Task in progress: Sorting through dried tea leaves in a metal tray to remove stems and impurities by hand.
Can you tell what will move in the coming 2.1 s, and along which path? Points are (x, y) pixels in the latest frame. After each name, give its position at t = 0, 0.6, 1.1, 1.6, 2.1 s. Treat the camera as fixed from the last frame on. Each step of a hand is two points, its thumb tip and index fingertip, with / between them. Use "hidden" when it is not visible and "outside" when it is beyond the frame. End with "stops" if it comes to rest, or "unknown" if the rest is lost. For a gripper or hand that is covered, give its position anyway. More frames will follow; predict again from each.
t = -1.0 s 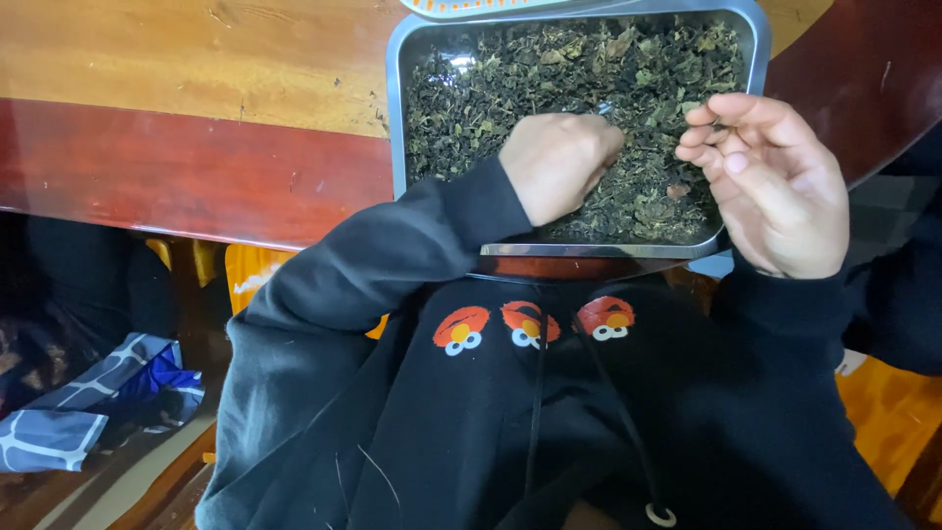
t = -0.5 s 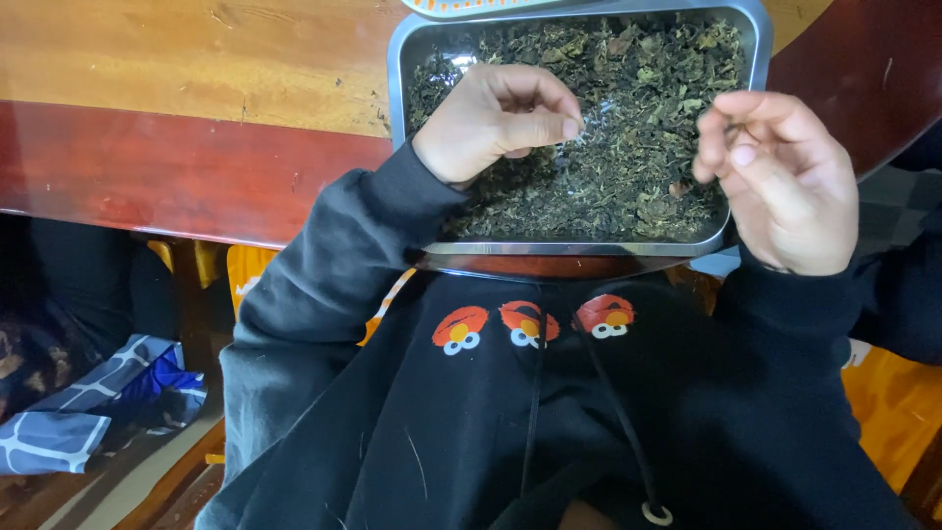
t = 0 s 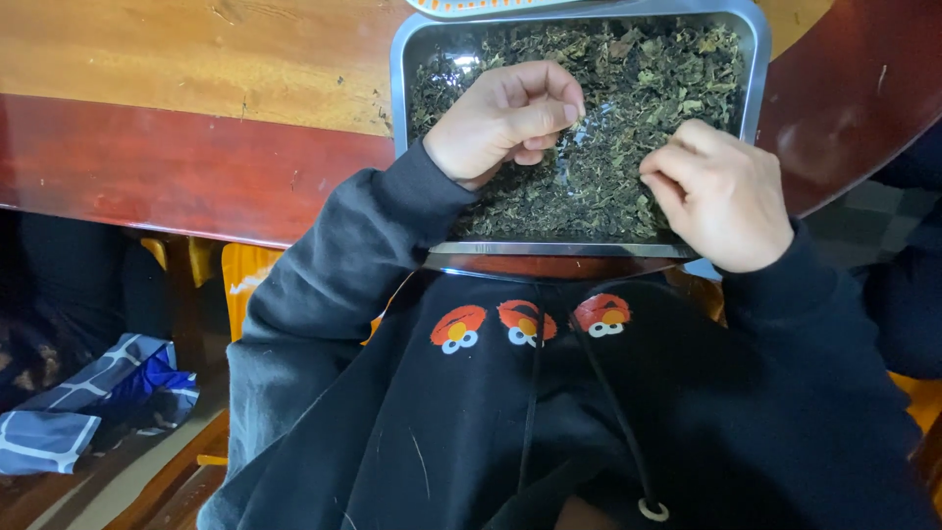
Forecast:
small bunch of brown tea stems: (737, 145) (742, 152) (755, 160) (757, 161) (711, 155)
left hand: (577, 114)/(576, 115) (580, 114)/(583, 118) (641, 160)/(644, 181) (620, 161)/(628, 170) (575, 135)/(578, 135)
right hand: (648, 166)/(652, 171) (696, 151)/(700, 153) (709, 155)/(706, 134) (721, 156)/(712, 143) (668, 144)/(667, 140)

